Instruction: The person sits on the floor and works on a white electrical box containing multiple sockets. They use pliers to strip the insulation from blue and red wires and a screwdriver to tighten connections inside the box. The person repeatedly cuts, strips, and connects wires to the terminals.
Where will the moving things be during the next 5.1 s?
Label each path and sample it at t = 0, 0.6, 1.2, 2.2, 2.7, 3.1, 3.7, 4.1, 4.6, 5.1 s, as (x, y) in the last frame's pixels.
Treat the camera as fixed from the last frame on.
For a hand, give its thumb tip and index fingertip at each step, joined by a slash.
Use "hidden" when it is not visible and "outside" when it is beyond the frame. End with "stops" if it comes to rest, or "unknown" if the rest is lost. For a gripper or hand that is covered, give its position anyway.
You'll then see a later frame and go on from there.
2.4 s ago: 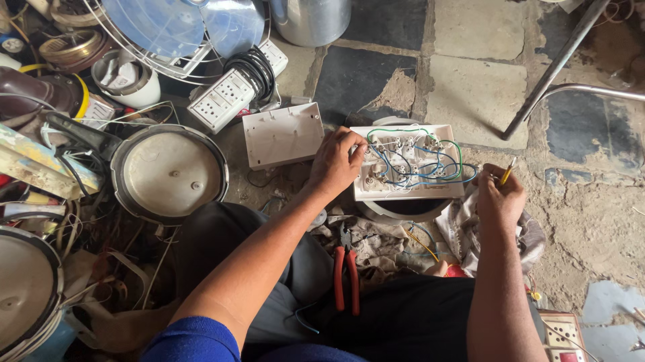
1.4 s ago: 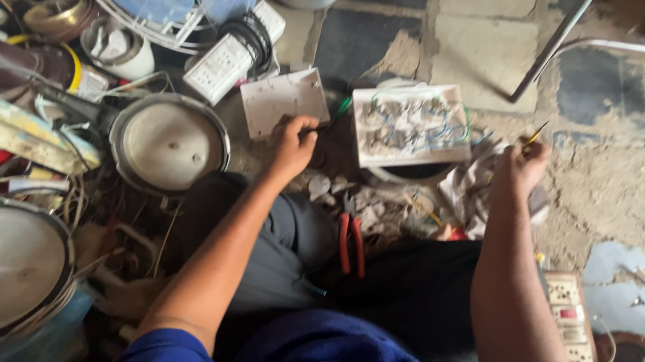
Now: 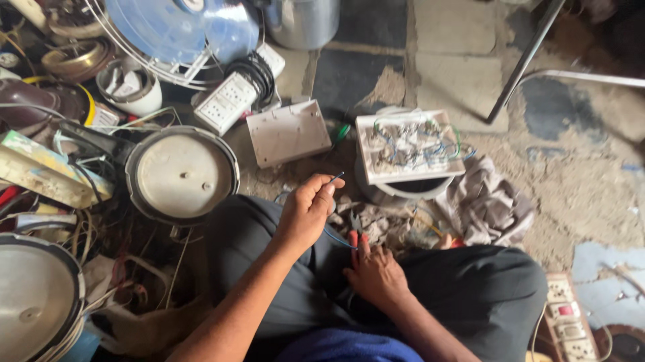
red-handled pliers: (358, 237) (398, 248) (386, 210) (385, 229) (389, 228) (361, 210) (354, 222) stops
short blue wire: (336, 179) (360, 157) (338, 151) (330, 230) (325, 273) (337, 240) (359, 214) (375, 196) (383, 188) (381, 187)
left hand: (335, 186)/(344, 186) (356, 167)/(352, 165) (368, 185)/(370, 181) (364, 209)/(355, 213) (350, 244)/(348, 251) (352, 198)/(349, 198) (365, 207)/(370, 198) (361, 197)/(370, 192) (368, 190)/(375, 183) (375, 190)/(375, 184)
right hand: (344, 272)/(358, 235) (394, 282)/(384, 264) (388, 254)/(380, 213) (386, 264)/(379, 259) (391, 276)/(381, 267) (355, 220)/(365, 201) (384, 213)/(380, 216) (387, 206)/(391, 198) (396, 193)/(395, 189) (402, 190)/(392, 187)

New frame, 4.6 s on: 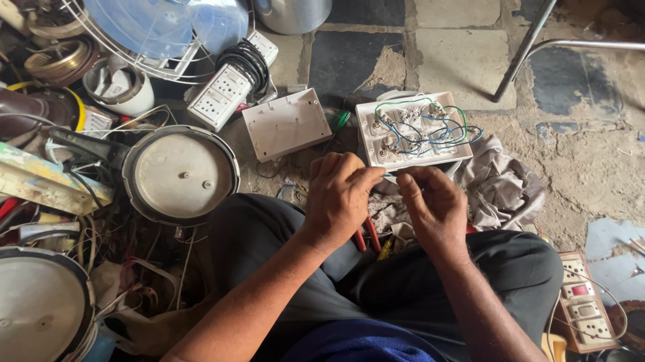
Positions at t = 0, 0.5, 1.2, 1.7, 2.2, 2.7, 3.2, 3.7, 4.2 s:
red-handled pliers: (366, 231) (366, 231) (366, 231) (366, 231) (362, 206) (362, 199) (363, 196) (370, 202) (378, 227)
short blue wire: (389, 176) (387, 175) (373, 166) (365, 170) (358, 174) (351, 165) (309, 149) (315, 196) (321, 254)
left hand: (373, 179)/(381, 172) (381, 179)/(381, 173) (371, 168)/(371, 163) (355, 177)/(348, 156) (353, 179)/(348, 175) (346, 168)/(342, 167) (346, 171)/(340, 169) (348, 178)/(342, 179) (326, 217)/(326, 228)
right hand: (403, 180)/(402, 175) (410, 177)/(399, 174) (385, 199)/(387, 179) (387, 191)/(388, 187) (355, 229)/(364, 217) (376, 243)/(355, 219) (376, 239)/(358, 207) (381, 230)/(369, 219) (390, 266)/(369, 244)

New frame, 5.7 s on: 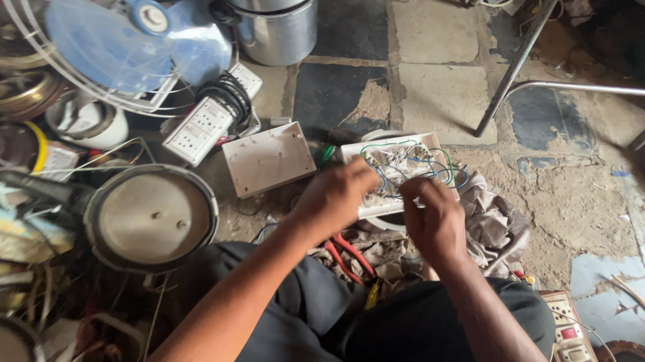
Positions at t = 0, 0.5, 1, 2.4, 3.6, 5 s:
white socket box with wiring: (399, 173) (387, 171) (381, 171) (390, 182) stops
short blue wire: (388, 181) (361, 164) (357, 164) (399, 166) (407, 164) (405, 164)
left hand: (365, 182)/(372, 185) (358, 127)/(357, 124) (349, 121)/(346, 121) (396, 173)/(397, 178) (400, 166)/(402, 174) (394, 162)/(394, 169)
right hand: (406, 193)/(406, 188) (397, 144)/(400, 140) (391, 158)/(396, 152) (401, 171)/(400, 171) (409, 172)/(418, 170) (414, 169)/(414, 172)

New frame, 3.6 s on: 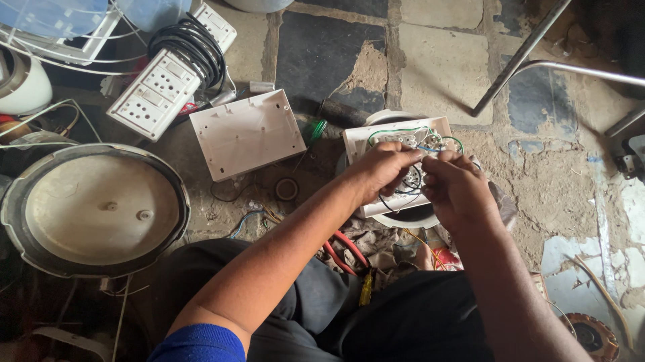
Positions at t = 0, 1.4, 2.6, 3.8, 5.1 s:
white socket box with wiring: (403, 166) (403, 166) (403, 166) (403, 166) (419, 171)
short blue wire: (427, 151) (426, 151) (418, 153) (404, 158) hidden
left hand: (421, 152)/(419, 161) (413, 147)/(410, 154) (413, 148)/(407, 157) (393, 153)/(399, 150) (391, 156)/(401, 145)
right hand: (429, 160)/(439, 159) (438, 158)/(436, 161) (425, 167)/(424, 154) (414, 160)/(415, 152) (407, 302)/(384, 294)

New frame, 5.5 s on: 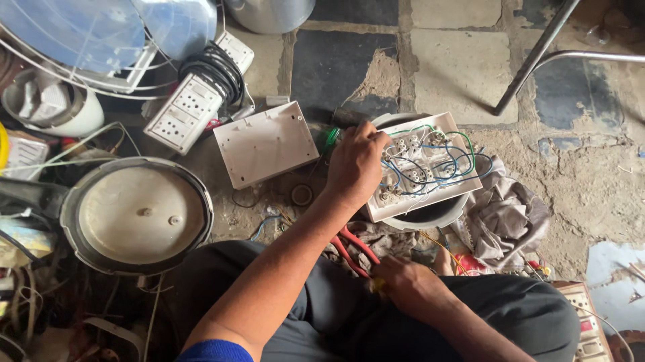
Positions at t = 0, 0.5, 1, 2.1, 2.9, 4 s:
yellow screwdriver: (378, 285) (503, 149) (451, 125) (413, 110) (408, 113) (479, 165)
left hand: (375, 151)/(385, 142) (382, 139)/(383, 144) (381, 138)/(378, 138) (374, 143)/(375, 136) (372, 144)/(372, 140) (372, 138)/(372, 142)
right hand: (383, 286)/(374, 276) (491, 162)/(524, 127) (447, 131)/(471, 103) (404, 114)/(407, 99) (405, 119)/(403, 102) (465, 158)/(465, 150)

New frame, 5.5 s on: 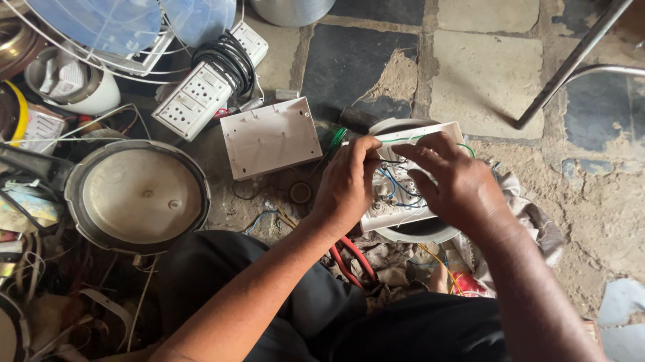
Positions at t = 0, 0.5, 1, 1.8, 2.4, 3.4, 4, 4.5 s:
yellow screwdriver: hidden hidden (449, 214) hidden hidden (501, 181) (500, 175) (500, 171)
left hand: (373, 162)/(374, 144) (369, 160)/(370, 144) (383, 161)/(379, 154) (388, 160)/(388, 155) (381, 163)/(386, 153) (379, 145)/(385, 144) (381, 146)/(378, 145) (384, 140)/(383, 143)
right hand: (410, 174)/(397, 148) (403, 167)/(397, 155) (402, 165)/(404, 158) (404, 163)/(401, 155) (402, 161)/(403, 152) (484, 161)/(487, 161) stops

